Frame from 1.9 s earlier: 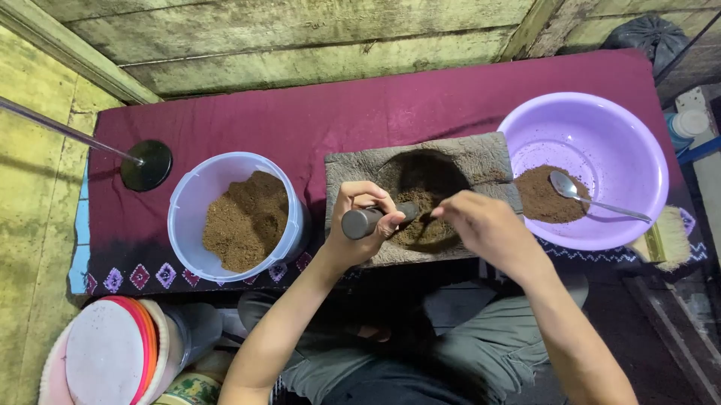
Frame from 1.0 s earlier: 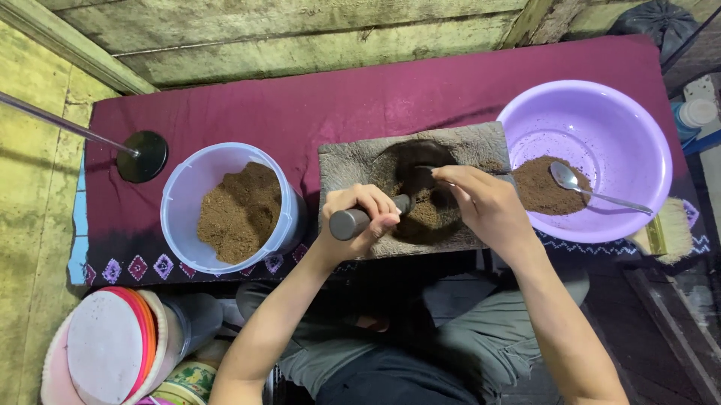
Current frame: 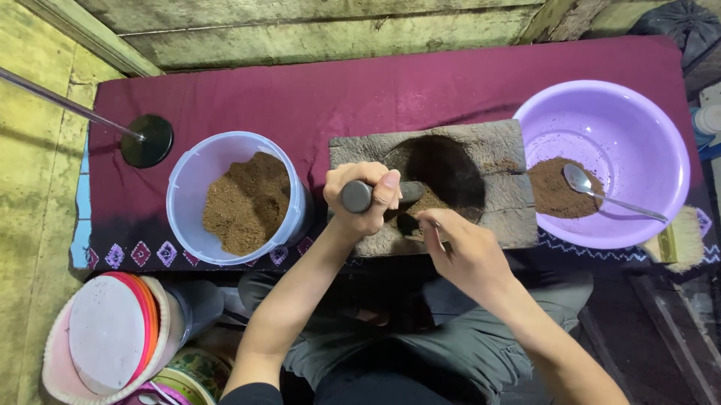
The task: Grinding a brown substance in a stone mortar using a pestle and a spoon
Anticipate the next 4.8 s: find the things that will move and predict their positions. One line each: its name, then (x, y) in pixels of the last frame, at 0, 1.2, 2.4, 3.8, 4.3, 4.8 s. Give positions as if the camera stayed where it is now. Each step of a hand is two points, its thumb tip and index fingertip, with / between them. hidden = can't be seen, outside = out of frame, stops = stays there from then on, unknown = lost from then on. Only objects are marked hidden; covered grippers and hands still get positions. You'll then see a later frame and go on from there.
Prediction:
dark cylindrical pestle: (385, 194) (377, 189) (351, 196) (387, 242) (388, 241) (379, 243)
small dark spoon: (421, 225) (440, 223) (440, 191) (445, 188) (441, 203) (430, 204)
left hand: (399, 169)/(387, 199) (387, 163)/(380, 193) (359, 170)/(349, 208) (404, 253)/(389, 280) (401, 270)/(377, 297) (391, 262)/(371, 303)
right hand: (428, 220)/(415, 216) (464, 231)/(449, 218) (454, 181)/(441, 174) (465, 179)/(449, 175) (462, 202)/(446, 180) (447, 195)/(429, 198)

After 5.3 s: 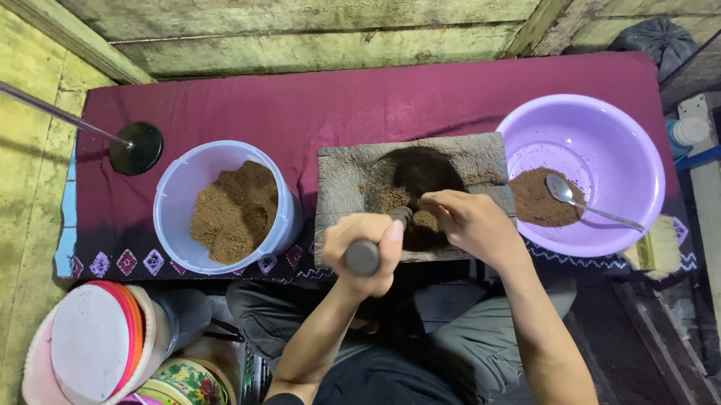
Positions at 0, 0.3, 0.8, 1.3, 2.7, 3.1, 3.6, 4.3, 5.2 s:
dark cylindrical pestle: (382, 236) (381, 255) (382, 236) (375, 236) (368, 231) (367, 232) (371, 232) stops
small dark spoon: (420, 204) (446, 197) (442, 204) (448, 207) (402, 166) (388, 171) (420, 177) (516, 198) (480, 217)
left hand: (395, 220)/(382, 252) (403, 236)/(391, 266) (378, 230)/(373, 257) (341, 285)/(339, 243) (278, 233)/(324, 205) (281, 234)/(328, 207) (283, 241)/(328, 209) (290, 223)/(346, 208) (293, 236)/(359, 241)
right hand: (438, 204)/(424, 205) (461, 197)/(453, 192) (457, 215)/(446, 207) (465, 208)/(451, 202) (434, 141)/(430, 137) (426, 145)/(422, 140) (454, 164)/(449, 158) (530, 220)/(526, 209) (477, 241)/(479, 231)

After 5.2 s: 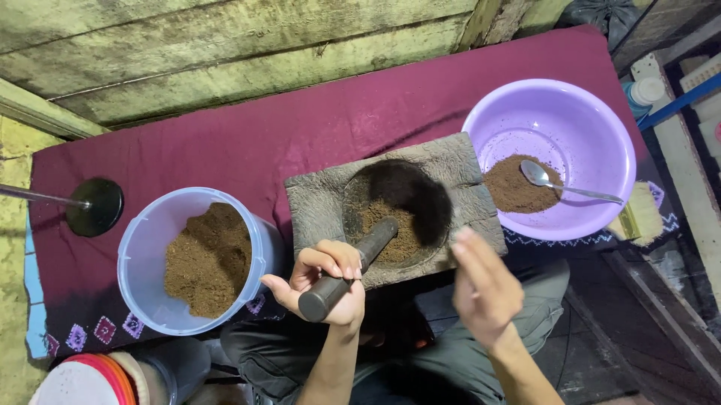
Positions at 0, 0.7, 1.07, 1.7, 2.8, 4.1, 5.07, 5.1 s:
dark cylindrical pestle: (353, 264) (353, 265) (352, 265) (352, 266) (352, 269) (336, 259) (320, 254) (320, 254)
small dark spoon: (456, 228) (486, 217) (491, 182) (464, 205) (494, 221) (413, 236) (397, 241) (398, 241)
left hand: (264, 286)/(335, 278) (267, 284)/(338, 277) (269, 284)/(338, 277) (269, 284)/(338, 279) (271, 279)/(338, 279) (259, 268)/(322, 286) (238, 288)/(312, 281) (240, 288)/(313, 281)
right hand: (459, 253)/(458, 245) (522, 230)/(516, 215) (526, 194)/(518, 181) (502, 217)/(484, 204) (508, 246)/(504, 245) (422, 232)/(415, 229) (408, 240)/(401, 236) (410, 236)/(405, 233)

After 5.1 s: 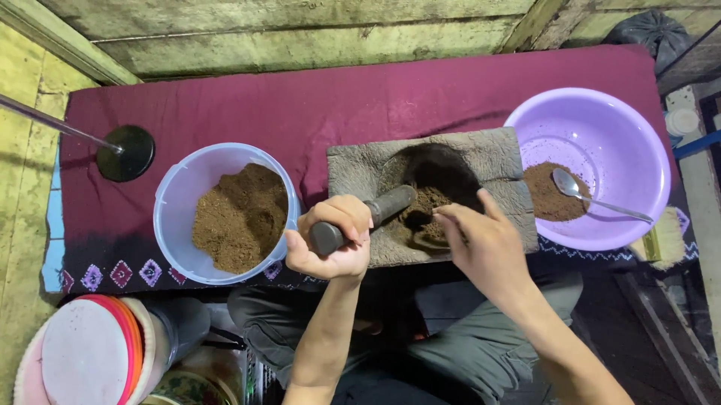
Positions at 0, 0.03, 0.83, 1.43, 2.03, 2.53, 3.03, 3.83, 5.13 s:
dark cylindrical pestle: (365, 216) (365, 217) (368, 218) (369, 222) (372, 226) (373, 228) (370, 224) (368, 227) (367, 260)
small dark spoon: (434, 219) (435, 219) (443, 227) (459, 196) (445, 206) (447, 217) (456, 223) (442, 212) (438, 198)
left hand: (286, 236)/(352, 242) (287, 236)/(353, 243) (293, 231)/(354, 244) (300, 230)/(359, 251) (298, 243)/(357, 258) (299, 246)/(357, 259) (307, 243)/(355, 254) (295, 244)/(354, 256) (362, 334)/(346, 344)
right hand: (444, 220)/(438, 215) (447, 216)/(443, 212) (462, 229)/(456, 223) (471, 194)/(462, 190) (461, 203)/(452, 200) (459, 218)/(456, 218) (476, 226)/(474, 217) (461, 212)/(458, 210) (452, 202)/(446, 192)

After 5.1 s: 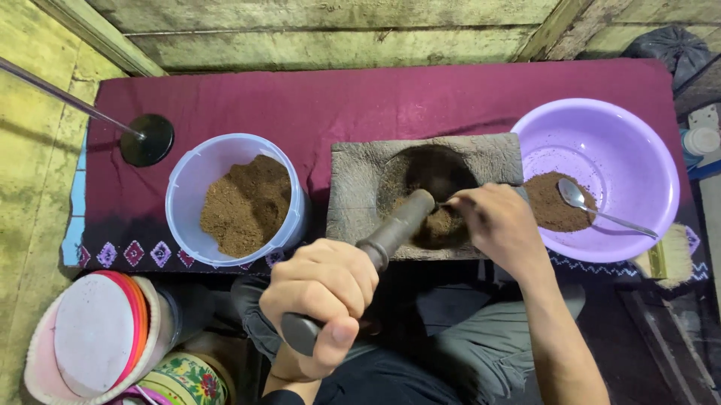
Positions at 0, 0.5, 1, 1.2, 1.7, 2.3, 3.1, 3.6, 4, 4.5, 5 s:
dark cylindrical pestle: (368, 255) (375, 255) (393, 244) (380, 240) (385, 224) (378, 258) (390, 238) (382, 236) (383, 244) (376, 262) (382, 265)
small dark spoon: (444, 205) (443, 206) (437, 202) (449, 199) (451, 209) (457, 193) (455, 198) (442, 203) (458, 187) (455, 202) (457, 202)
left hand: (360, 323)/(344, 334) (373, 308)/(350, 327) (410, 254)/(394, 283) (394, 259)/(378, 295) (399, 227)/(381, 266) (403, 267)/(386, 291) (411, 220)/(399, 253) (400, 224)/(385, 255) (344, 238)/(342, 260) (396, 261)/(381, 293) (392, 305)/(374, 314)
right hand: (458, 209)/(453, 199) (451, 207)/(453, 202) (452, 199)/(449, 202) (469, 191)/(461, 195) (461, 196)/(457, 200) (472, 189)/(470, 189) (464, 190)/(464, 190) (458, 202)/(452, 201) (474, 195)/(469, 194) stops

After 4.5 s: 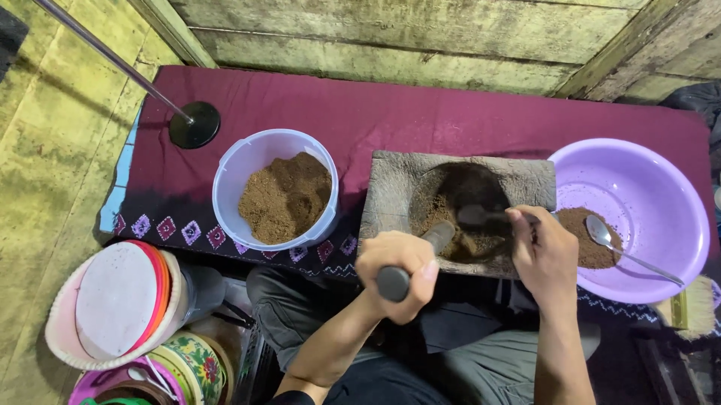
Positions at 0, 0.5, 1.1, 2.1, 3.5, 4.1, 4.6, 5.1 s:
dark cylindrical pestle: (418, 256) (427, 258) (426, 262) (432, 238) (422, 253) (423, 262) (420, 249) (427, 248)
small dark spoon: (493, 216) (496, 216) (492, 213) (491, 218) (489, 217) (487, 226) (484, 229) (475, 225)
left hand: (438, 258)/(418, 288) (432, 297)/(414, 303) (435, 293)/(418, 308) (453, 235)/(430, 259) (426, 285)/(401, 303) (426, 290)/(410, 304) (433, 260)/(408, 286) (446, 248)/(429, 268)
right hand: (512, 213)/(505, 216) (516, 212)/(506, 210) (511, 208)/(502, 209) (503, 212)/(500, 211) (508, 214)/(503, 219) (502, 228)/(499, 219) (500, 219)/(495, 224) (495, 228)/(488, 230)

